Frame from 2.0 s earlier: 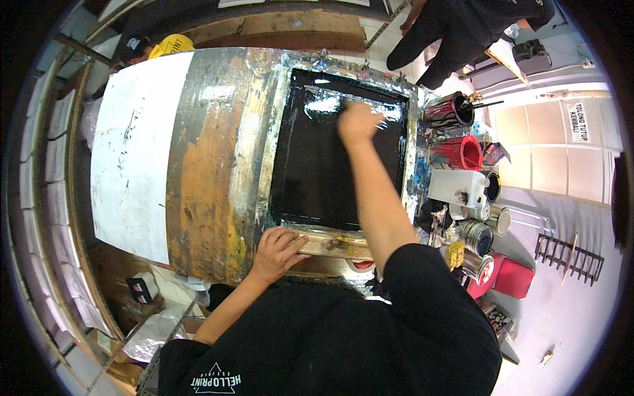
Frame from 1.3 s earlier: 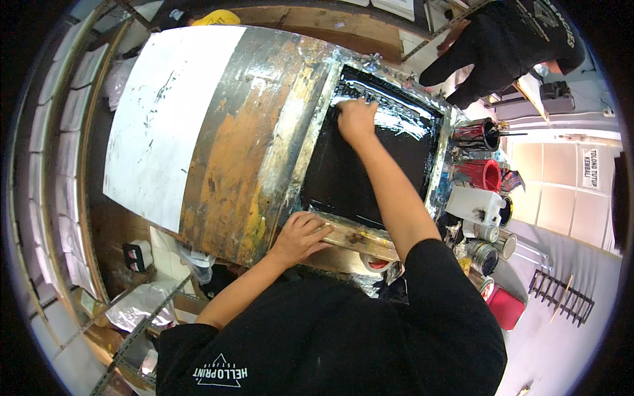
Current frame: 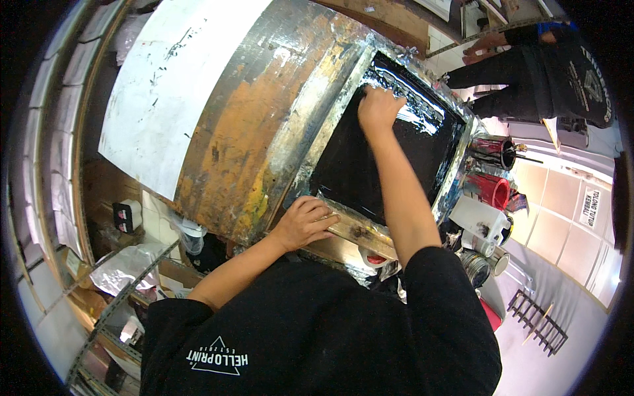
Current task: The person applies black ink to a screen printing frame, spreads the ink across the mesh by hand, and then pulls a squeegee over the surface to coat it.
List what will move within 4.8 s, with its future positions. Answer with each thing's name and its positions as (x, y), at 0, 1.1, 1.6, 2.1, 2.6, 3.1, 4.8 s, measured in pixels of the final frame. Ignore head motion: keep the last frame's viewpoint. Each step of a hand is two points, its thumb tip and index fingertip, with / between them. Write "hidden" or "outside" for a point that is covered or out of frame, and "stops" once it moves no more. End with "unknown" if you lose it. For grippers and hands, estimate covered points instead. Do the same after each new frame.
small ink-soaked black rag: (368, 96) (338, 158) (335, 168) (348, 127) (389, 101) (352, 98) (319, 180)
right hand: (369, 98)/(367, 95) (335, 164)/(334, 161) (333, 175)/(334, 171) (347, 134)/(345, 133) (395, 103)/(393, 104) (349, 105)/(346, 105) (325, 186)/(322, 185)

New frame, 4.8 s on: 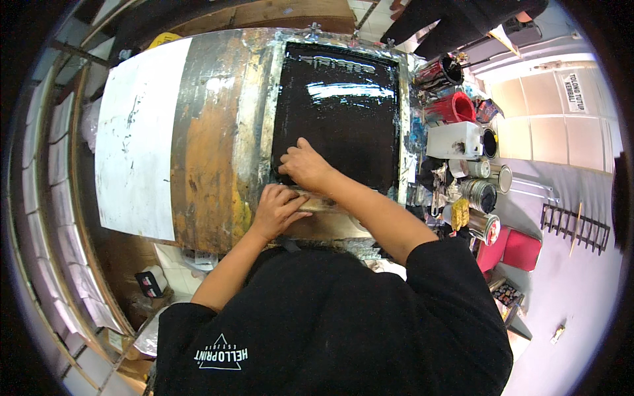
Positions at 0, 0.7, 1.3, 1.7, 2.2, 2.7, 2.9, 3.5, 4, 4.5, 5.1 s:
small ink-soaked black rag: (286, 170) (371, 84) (370, 118) (361, 150) (281, 163) (305, 70) (295, 136) (293, 116) (305, 63) (295, 80) (290, 108)
right hand: (294, 174)/(291, 174) (372, 90)/(370, 89) (373, 121)/(371, 119) (363, 153)/(358, 152) (287, 155)/(285, 156) (308, 76)/(305, 75) (298, 143)/(295, 140) (297, 120)/(294, 120) (306, 68)/(304, 70) (297, 92)/(297, 91) (294, 114)/(293, 113)

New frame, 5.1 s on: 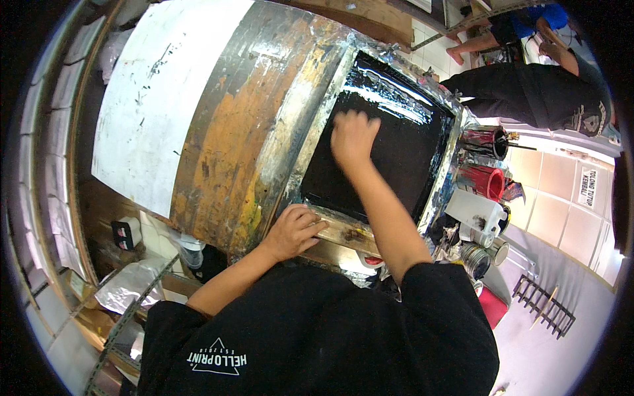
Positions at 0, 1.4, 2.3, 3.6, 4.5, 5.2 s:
small ink-soaked black rag: (341, 121) (366, 98) (380, 217) (344, 124) (434, 292) (421, 287)
left hand: (315, 240)/(326, 224) (316, 238)/(326, 223) (317, 233)/(325, 221) (300, 230)/(311, 215) (304, 221)/(314, 208) (305, 222)/(314, 208)
right hand: (343, 129)/(342, 127) (365, 105)/(363, 105) (388, 220)/(381, 212) (346, 135)/(344, 136) (428, 293)/(435, 290) (396, 272)/(401, 263)

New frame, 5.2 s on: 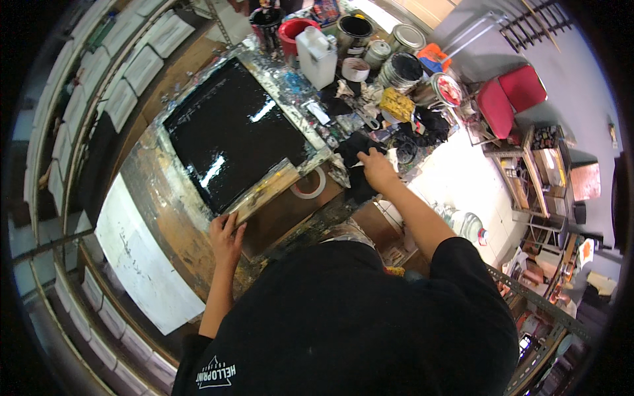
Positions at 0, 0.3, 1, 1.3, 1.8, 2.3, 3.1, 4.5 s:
wooden squeegee: (263, 192) (263, 192) (263, 192) (256, 187) (249, 166) (260, 185) (210, 112) (230, 136)
left hand: (242, 226)/(235, 213) (244, 225)/(235, 212) (247, 224)/(238, 212) (239, 214)/(231, 205) (195, 238)/(191, 233) (226, 249)/(208, 247) stops
right hand: (368, 166)/(361, 157) (360, 170)/(357, 156) (363, 175)/(362, 155) (266, 191)/(249, 181) (263, 164)/(248, 157) (269, 181)/(256, 177) (212, 106)/(205, 105) (242, 125)/(229, 120)

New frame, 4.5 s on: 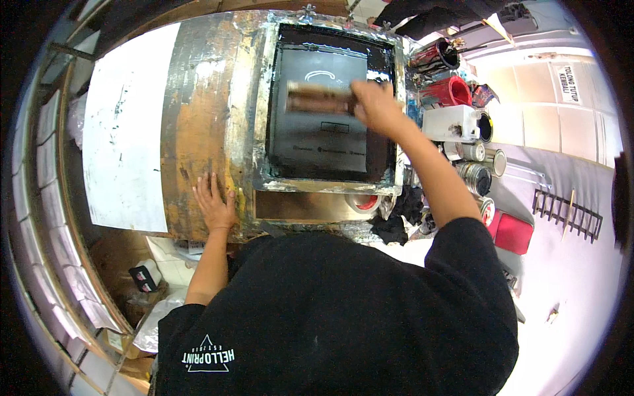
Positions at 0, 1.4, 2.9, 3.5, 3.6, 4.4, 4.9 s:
wooden squeegee: (337, 101) (349, 82) (354, 44) (331, 166) (331, 167) (338, 63) (337, 41)
right hand: (359, 106)/(353, 91) (361, 83)/(356, 75) (364, 54)/(362, 40) (343, 172)/(338, 157) (342, 173)/(337, 161) (347, 65)/(342, 57) (346, 44)/(340, 32)

